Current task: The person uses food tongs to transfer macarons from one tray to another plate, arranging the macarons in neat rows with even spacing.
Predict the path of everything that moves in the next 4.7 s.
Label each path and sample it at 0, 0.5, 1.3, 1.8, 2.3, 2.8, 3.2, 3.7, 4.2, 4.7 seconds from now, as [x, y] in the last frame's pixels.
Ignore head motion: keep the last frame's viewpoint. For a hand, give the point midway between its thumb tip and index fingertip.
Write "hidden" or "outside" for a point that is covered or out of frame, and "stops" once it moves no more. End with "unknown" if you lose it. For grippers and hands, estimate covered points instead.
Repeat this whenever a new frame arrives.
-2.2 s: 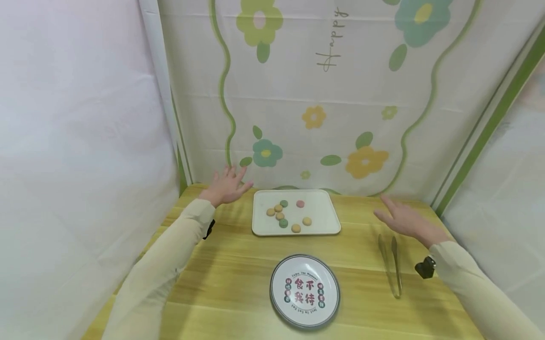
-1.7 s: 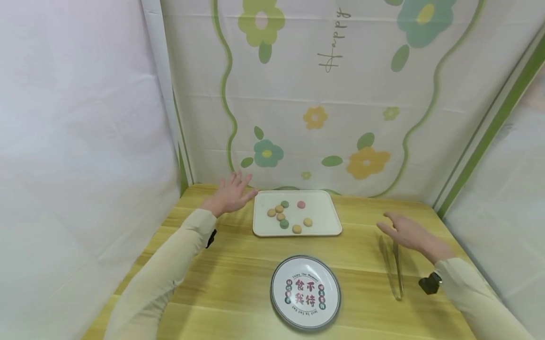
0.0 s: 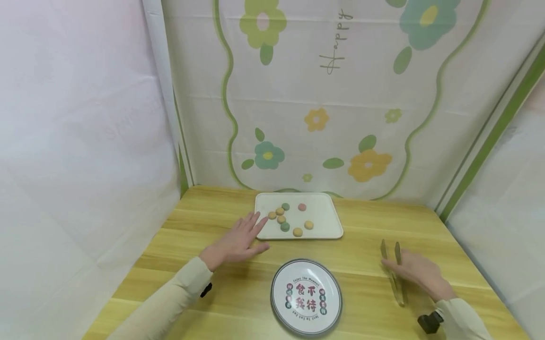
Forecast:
metal food tongs: [393, 271] [394, 270] [385, 250] [368, 240] [351, 235] [343, 234] [336, 234] [331, 233] [325, 232] [324, 233]
left hand: [266, 232] [274, 255] [282, 282] [283, 288] [284, 289] unknown
right hand: [394, 259] [393, 269] [384, 255] [368, 244] [353, 241] [344, 240] [338, 240] [331, 240] [326, 237] [325, 239]

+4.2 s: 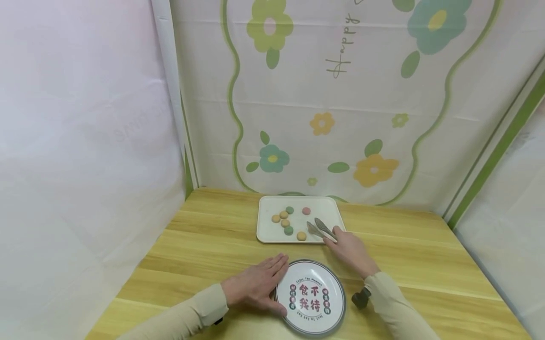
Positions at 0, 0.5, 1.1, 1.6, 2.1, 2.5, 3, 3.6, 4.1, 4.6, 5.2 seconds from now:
metal food tongs: [330, 236] [328, 237] [329, 237] [331, 238] [330, 237] [328, 245] [325, 256] [323, 270] [322, 277] [325, 270] [328, 265]
yellow macaron: [312, 229] [312, 229] [315, 228] [317, 228] [315, 226] [311, 237] [306, 249] [303, 263] [302, 273] stops
right hand: [330, 242] [329, 244] [330, 244] [332, 246] [331, 246] [332, 254] [331, 266] [327, 279] [326, 286] [329, 280] [331, 274]

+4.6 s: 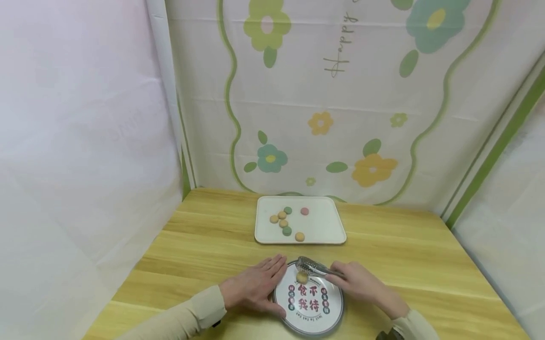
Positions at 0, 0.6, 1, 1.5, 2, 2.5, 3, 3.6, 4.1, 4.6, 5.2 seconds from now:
metal food tongs: [324, 271] [326, 266] [326, 257] [325, 249] [320, 243] [320, 242] [320, 241] [321, 240] stops
right hand: [327, 281] [329, 275] [327, 264] [327, 259] [322, 254] [320, 251] [319, 249] [322, 250] stops

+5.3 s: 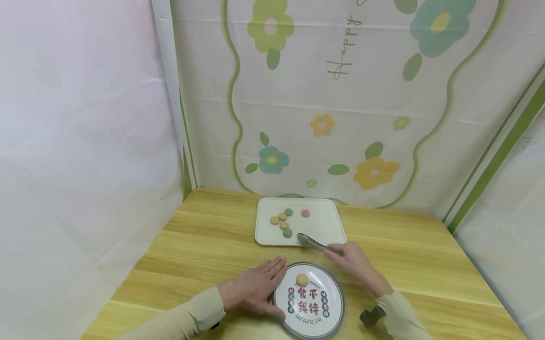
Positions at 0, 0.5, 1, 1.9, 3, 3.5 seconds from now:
metal food tongs: [324, 247] [325, 253] [328, 258] [334, 276] [331, 261] [326, 255]
yellow macaron: [303, 239] [303, 247] [306, 254] [312, 273] [314, 279] [314, 279]
right hand: [325, 253] [327, 261] [335, 268] [343, 283] [339, 268] [332, 260]

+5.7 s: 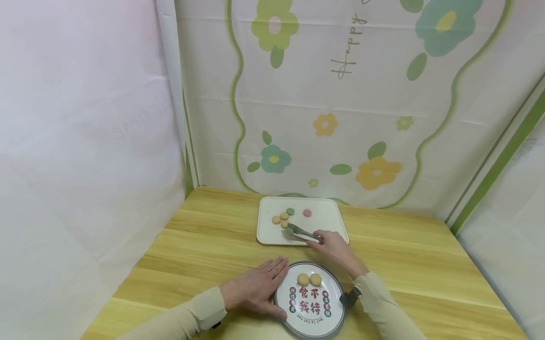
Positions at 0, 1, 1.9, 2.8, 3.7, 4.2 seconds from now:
metal food tongs: [308, 237] [311, 237] [315, 241] [319, 252] [322, 274] [324, 283]
green macaron: [289, 232] [293, 232] [296, 235] [298, 249] [299, 272] [300, 285]
right hand: [309, 244] [312, 247] [316, 248] [324, 260] [330, 282] [332, 291]

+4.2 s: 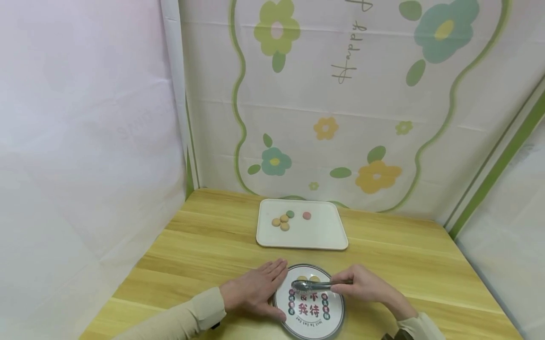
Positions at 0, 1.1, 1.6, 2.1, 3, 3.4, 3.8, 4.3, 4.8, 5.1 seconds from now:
metal food tongs: [323, 284] [326, 278] [323, 260] [316, 243] [306, 233] [305, 229] stops
green macaron: [300, 286] [302, 300] stops
right hand: [331, 293] [335, 283] [332, 267] [323, 251] [311, 241] [309, 237] [304, 233] stops

